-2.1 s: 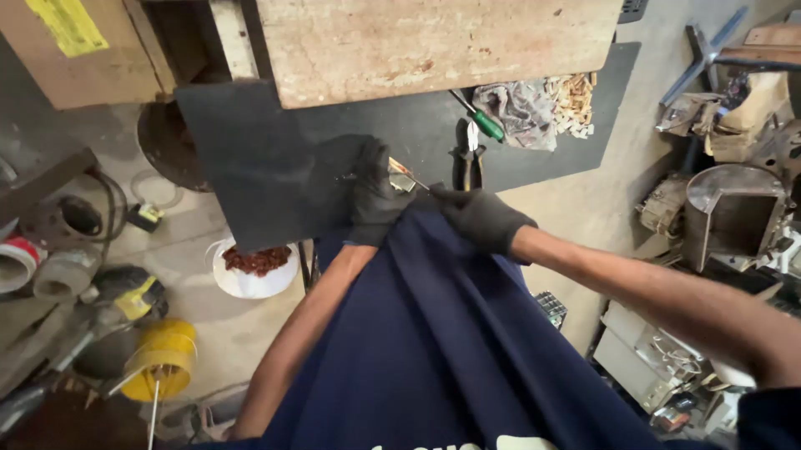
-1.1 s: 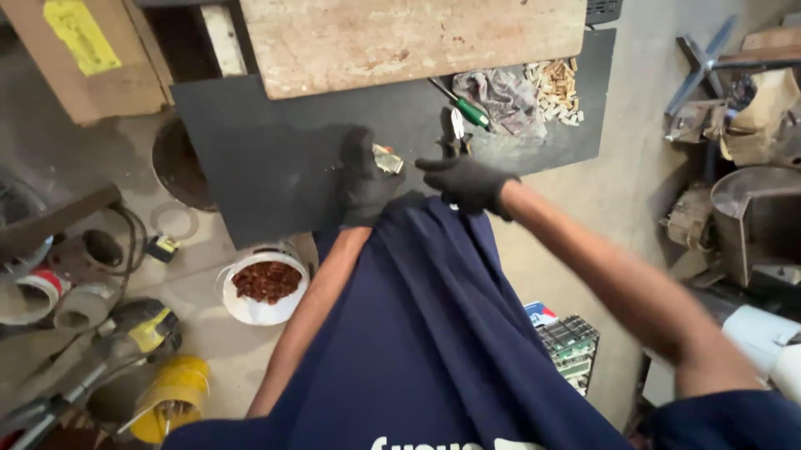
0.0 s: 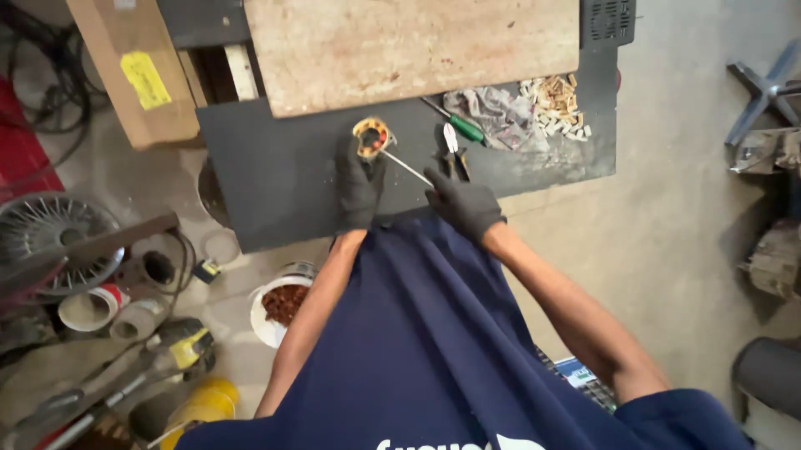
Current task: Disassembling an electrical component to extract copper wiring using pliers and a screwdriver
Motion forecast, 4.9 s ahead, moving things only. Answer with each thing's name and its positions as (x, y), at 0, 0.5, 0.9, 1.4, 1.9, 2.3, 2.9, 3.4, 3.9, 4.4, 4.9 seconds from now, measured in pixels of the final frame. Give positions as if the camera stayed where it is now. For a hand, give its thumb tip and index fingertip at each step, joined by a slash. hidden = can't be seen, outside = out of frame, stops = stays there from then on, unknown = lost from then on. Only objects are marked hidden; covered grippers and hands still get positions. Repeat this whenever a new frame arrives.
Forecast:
small motor stator with copper windings: (370, 138) (387, 143) (392, 155) (367, 178) (366, 180) (364, 180) (364, 180) (363, 184) (369, 182) (376, 186) (374, 167)
red-handled screwdriver: (421, 177) (480, 166) (497, 121) (462, 118) (418, 88) (412, 101) (398, 79) (409, 102) (446, 141) (432, 164) (419, 142)
left hand: (381, 158)/(354, 137) (399, 168)/(381, 132) (407, 171)/(391, 141) (381, 194)/(362, 173) (359, 158)/(355, 169) (357, 153)/(350, 165) (374, 162)/(362, 172) (388, 176)/(371, 184) (389, 175)/(370, 180) (371, 163)/(361, 168) (375, 155)/(353, 141)
right hand: (431, 196)/(423, 167) (447, 203)/(447, 192) (457, 201)/(455, 182) (446, 215)/(440, 192) (422, 196)/(417, 188) (436, 197)/(429, 196) (415, 186)/(407, 177) (400, 201)/(399, 187) (417, 206)/(417, 222) (409, 228)/(402, 240) (380, 194)/(377, 221)

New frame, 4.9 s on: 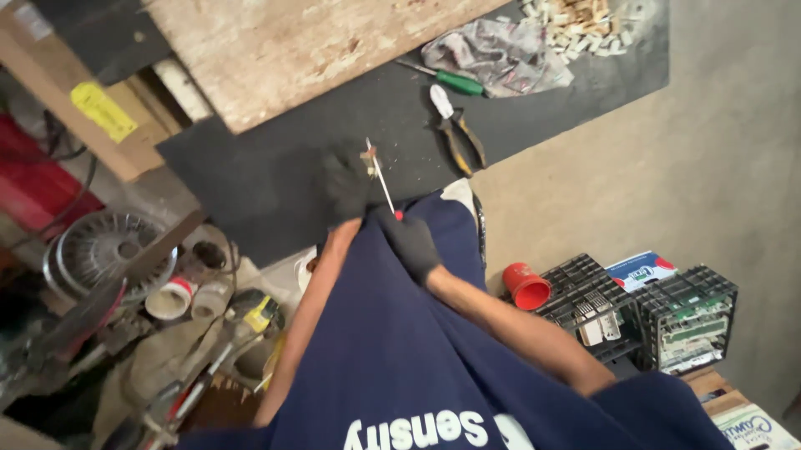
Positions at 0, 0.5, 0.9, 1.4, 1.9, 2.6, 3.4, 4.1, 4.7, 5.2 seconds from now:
small motor stator with copper windings: (368, 162) (360, 158) (329, 187) (332, 198) (324, 245) (324, 265) (334, 291) (348, 271) (333, 275) (338, 238)
red-handled screwdriver: (388, 198) (445, 182) (399, 130) (406, 137) stops
cutting pliers with yellow-black handles: (452, 124) (452, 124) (452, 124) (458, 117) (432, 197) (403, 248) (410, 242) (429, 243) (414, 243) (398, 260)
small bundle of copper wire: hidden (359, 141) (317, 161) (314, 171) (327, 227) (333, 240) (347, 246) (357, 242) (351, 236) (349, 221)
left hand: (367, 148)/(338, 141) (341, 154)/(329, 143) (291, 164)/(316, 155) (293, 176)/(306, 166) (258, 214)/(305, 219) (251, 250)/(264, 244) (290, 289)/(302, 257) (317, 248)/(331, 244) (310, 279)/(321, 243) (298, 202)/(334, 213)
right hand: (376, 205)/(382, 230) (445, 199)/(458, 210) (410, 157)/(408, 132) (448, 154)/(468, 141) (444, 254)/(435, 218) (427, 288)/(396, 246) (447, 277)/(406, 244) (467, 280)/(435, 253) (450, 289)/(417, 255) (435, 305)/(409, 272)

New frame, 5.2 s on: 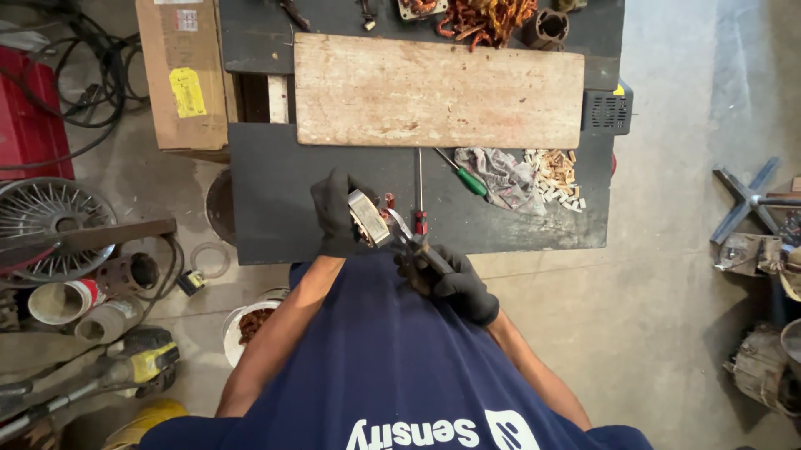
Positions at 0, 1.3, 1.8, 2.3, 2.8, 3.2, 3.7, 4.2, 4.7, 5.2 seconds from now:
small motor stator with copper windings: (368, 217) (366, 195) (344, 204) (371, 182) (364, 214) (364, 209) stops
cutting pliers with yellow-black handles: (414, 246) (410, 224) (435, 223) (450, 216) (419, 250) (395, 260) (394, 247) (399, 239) (389, 257) (394, 238)
small bundle of copper wire: (389, 201) (390, 179) (348, 168) (376, 164) (373, 228) (369, 232) (367, 230) (368, 228) (361, 242) (363, 229)
left hand: (356, 174)/(374, 197) (350, 143)/(372, 177) (348, 170)/(349, 190) (384, 170)/(371, 171) (373, 238)/(352, 210) (371, 235)/(351, 193) (366, 226)/(355, 187) (368, 225)/(359, 184) (371, 232)/(359, 188) (372, 193)/(382, 170)
right hand: (432, 293)/(418, 260) (408, 270)/(402, 230) (448, 276)/(449, 230) (452, 262)/(440, 219) (441, 282)/(416, 259) (428, 288)/(395, 270) (418, 268)/(380, 255) (424, 252)/(399, 249) (397, 279)/(391, 270) (406, 270)/(398, 264)

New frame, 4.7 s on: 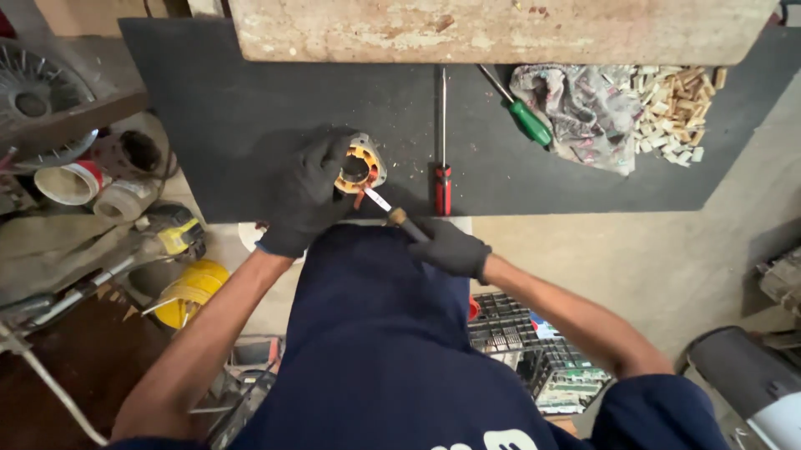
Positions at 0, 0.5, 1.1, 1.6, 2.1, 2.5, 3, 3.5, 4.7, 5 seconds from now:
small motor stator with copper windings: (358, 167) (361, 182) (362, 182) (356, 162) (355, 199) (355, 199) (355, 199) (357, 187) (338, 186) (356, 182)
cutting pliers with yellow-black handles: (397, 216) (404, 222) (395, 237) (417, 243) (478, 184) (534, 228) (485, 218) (442, 205) (425, 183) (436, 220)
small bundle of copper wire: (360, 196) (362, 188) (362, 186) (367, 193) (445, 107) outside outside hidden hidden hidden
left hand: (370, 197)/(353, 136) (371, 149)/(387, 109) (408, 135)/(385, 134) (398, 123)/(394, 99) (441, 147)/(426, 114) outside (354, 93)/(341, 50) (369, 200)/(357, 133) (352, 174)/(343, 177) (365, 191)/(355, 170)
right hand: (404, 253)/(400, 229) (415, 252)/(406, 240) (384, 246)/(398, 229) (407, 254)/(415, 201) (447, 219)/(474, 172) (486, 254)/(477, 183) (462, 240)/(464, 194) (423, 222)/(430, 180) (429, 210)/(432, 168) (441, 243)/(435, 204)

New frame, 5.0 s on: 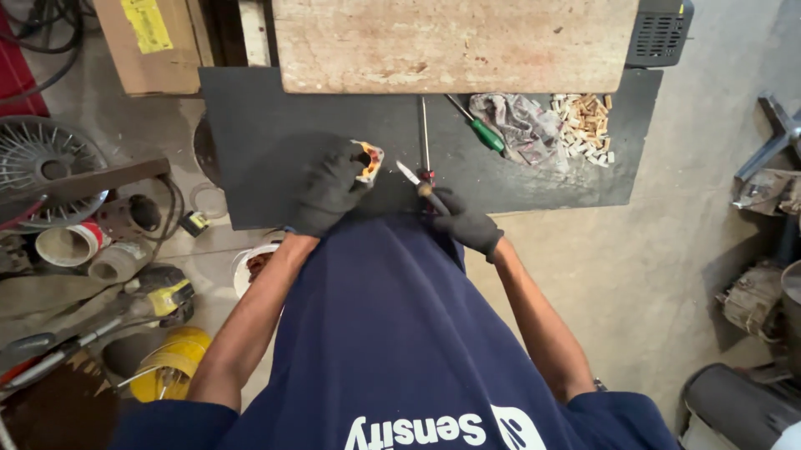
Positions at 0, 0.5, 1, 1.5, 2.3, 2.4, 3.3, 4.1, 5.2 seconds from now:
small motor stator with copper windings: (365, 162) (342, 152) (334, 154) (337, 158) (346, 157) (346, 157) (352, 161) (352, 160) (345, 161)
red-handled screwdriver: (425, 155) (425, 155) (424, 151) (431, 173) (394, 175) (394, 174) (374, 170) (382, 173) (350, 142)
cutting pliers with yellow-black handles: (424, 189) (410, 171) (390, 149) stops
left hand: (368, 186)/(359, 171) (346, 169)/(342, 153) (312, 154)/(310, 135) (332, 133)/(325, 158) (344, 137)/(331, 155) (340, 136)/(330, 154) (347, 141)/(334, 156) (345, 139)/(331, 155) (336, 134)/(327, 149)
right hand: (429, 224)/(421, 196) (410, 203)/(408, 184) (406, 172)/(421, 166) (426, 196)/(426, 179) (411, 194)/(404, 179) (409, 189)/(401, 176) (385, 187)/(387, 179) (390, 180)/(388, 177) (342, 131)/(365, 137)

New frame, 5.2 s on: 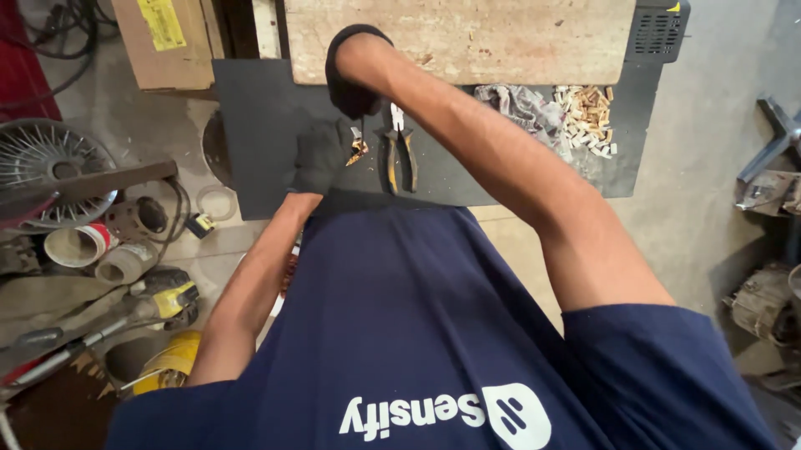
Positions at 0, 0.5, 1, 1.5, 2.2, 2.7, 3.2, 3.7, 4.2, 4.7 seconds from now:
red-handled screwdriver: (362, 124) (399, 147) (391, 147) (385, 126) (417, 166) (413, 179) (404, 168) (406, 170) (386, 153) (455, 115)
left hand: (345, 123)/(337, 139) (345, 128)/(336, 145) (354, 137)/(348, 145) (356, 145)/(357, 143) (359, 141)/(345, 155) (359, 140)/(347, 151) (358, 140)/(346, 155) (359, 144)/(347, 158) (361, 144)/(350, 154) (336, 127)/(330, 139)
right hand: (353, 113)/(376, 119) (402, 154)/(402, 150) (394, 141)/(405, 139) (394, 107)/(402, 102) (434, 176)/(429, 167) (425, 190)/(419, 179) (410, 179)/(408, 169) (414, 178)/(410, 174) (387, 139)/(398, 137) (464, 136)/(462, 119)

